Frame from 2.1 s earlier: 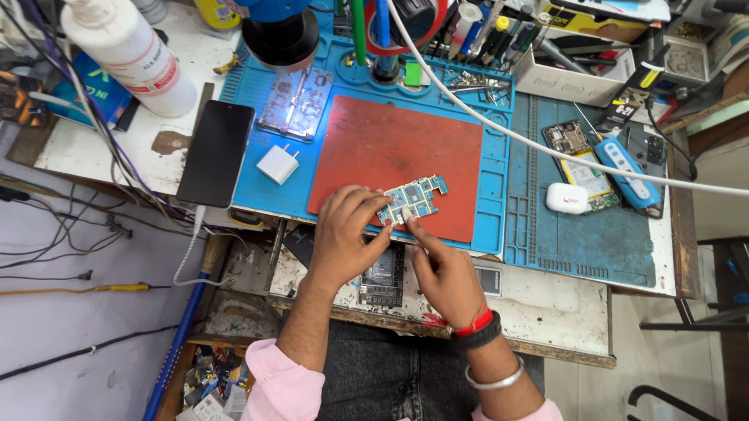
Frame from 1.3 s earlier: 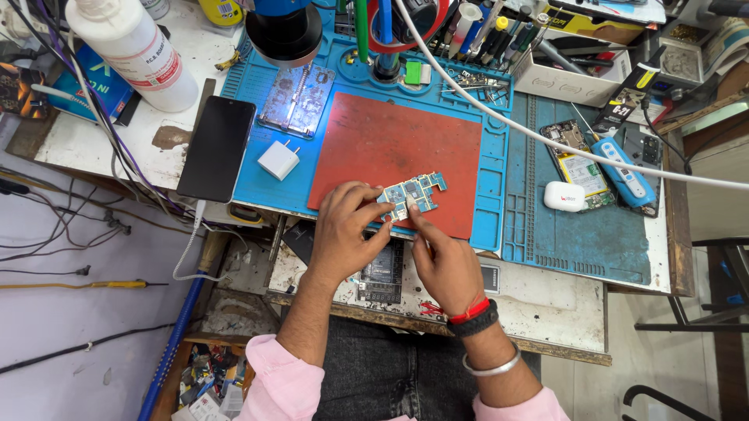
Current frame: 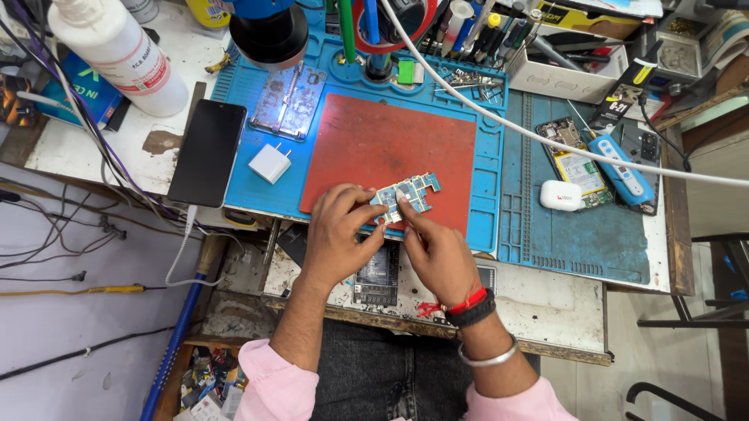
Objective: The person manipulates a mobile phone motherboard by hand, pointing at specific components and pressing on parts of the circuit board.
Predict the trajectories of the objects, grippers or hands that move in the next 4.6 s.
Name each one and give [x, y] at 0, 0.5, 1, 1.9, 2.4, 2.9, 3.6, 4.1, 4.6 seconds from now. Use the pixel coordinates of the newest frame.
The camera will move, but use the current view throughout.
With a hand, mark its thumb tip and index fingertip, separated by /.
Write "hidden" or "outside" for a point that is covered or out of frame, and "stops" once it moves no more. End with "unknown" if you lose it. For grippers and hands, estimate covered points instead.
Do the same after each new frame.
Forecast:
right hand: [410, 233]/[403, 199] [408, 237]/[405, 204] [405, 235]/[401, 200] [412, 238]/[410, 203] [416, 241]/[412, 207] [414, 238]/[410, 205] [417, 254]/[414, 216] stops

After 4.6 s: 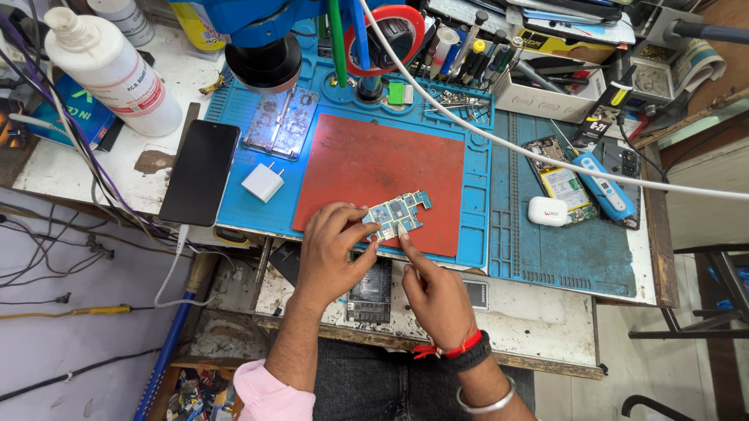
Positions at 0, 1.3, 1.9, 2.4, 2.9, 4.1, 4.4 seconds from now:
right hand: [408, 269]/[404, 232] [407, 254]/[403, 220] [403, 251]/[400, 216] [405, 252]/[402, 216] [403, 254]/[401, 216] [406, 259]/[403, 220] [403, 250]/[401, 214]

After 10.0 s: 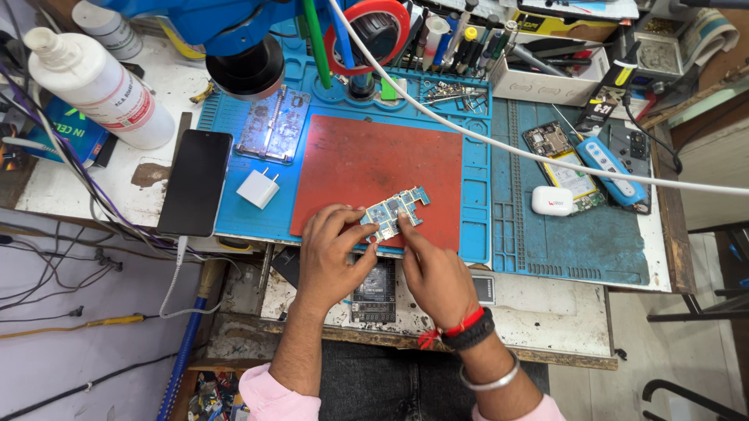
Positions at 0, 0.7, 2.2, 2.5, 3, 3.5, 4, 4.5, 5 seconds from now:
right hand: [407, 251]/[401, 215] [407, 250]/[405, 206] [404, 246]/[403, 202] [407, 252]/[405, 207] [408, 255]/[407, 209] [408, 259]/[409, 212] [406, 254]/[407, 209] [410, 244]/[406, 214] [398, 226]/[398, 209]

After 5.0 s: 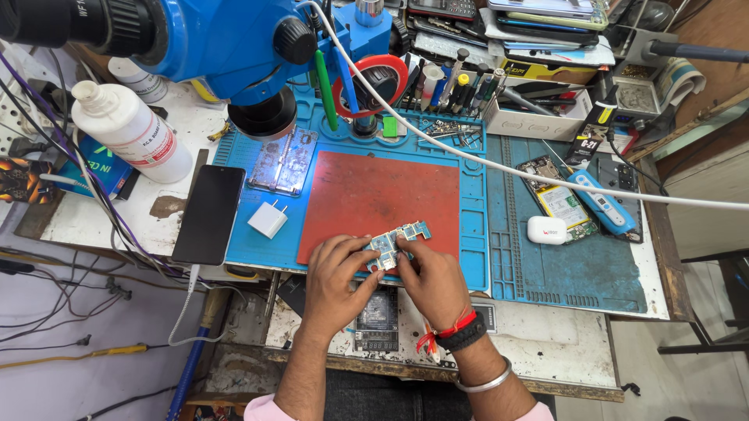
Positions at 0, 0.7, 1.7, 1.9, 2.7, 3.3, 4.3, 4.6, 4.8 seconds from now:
left hand: [383, 275]/[375, 254] [382, 276]/[376, 258] [381, 277]/[375, 261] [380, 276]/[374, 262] [380, 275]/[370, 259] [378, 276]/[372, 239] [379, 277]/[374, 243] stops
right hand: [400, 257]/[400, 241] [395, 266]/[391, 252] [394, 274]/[387, 265] [390, 263]/[384, 253] [392, 283]/[383, 265] [388, 279]/[381, 263] [387, 275]/[381, 255] [392, 281]/[384, 259] [392, 274]/[384, 253]

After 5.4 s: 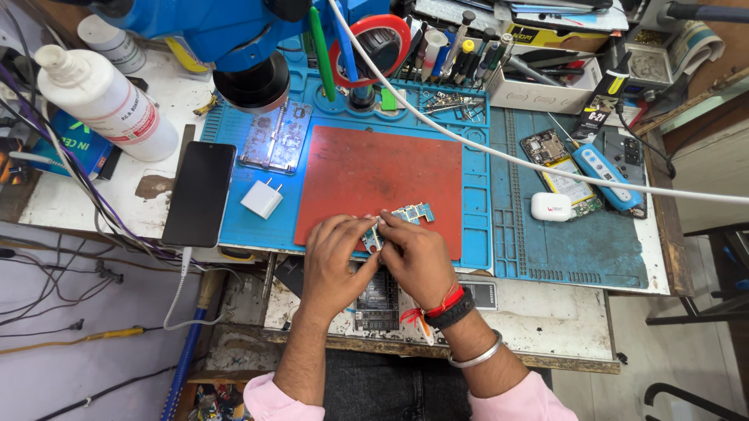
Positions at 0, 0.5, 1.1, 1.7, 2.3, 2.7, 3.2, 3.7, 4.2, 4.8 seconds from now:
left hand: [378, 256]/[372, 219] [375, 254]/[357, 206] [379, 256]/[369, 239] stops
right hand: [387, 243]/[380, 224] [373, 242]/[364, 221] [388, 256]/[381, 234] [390, 256]/[383, 235] [389, 250]/[381, 227] [399, 276]/[389, 244] [404, 288]/[401, 241] [405, 279]/[398, 225] [410, 275]/[399, 224] [412, 287]/[402, 234]

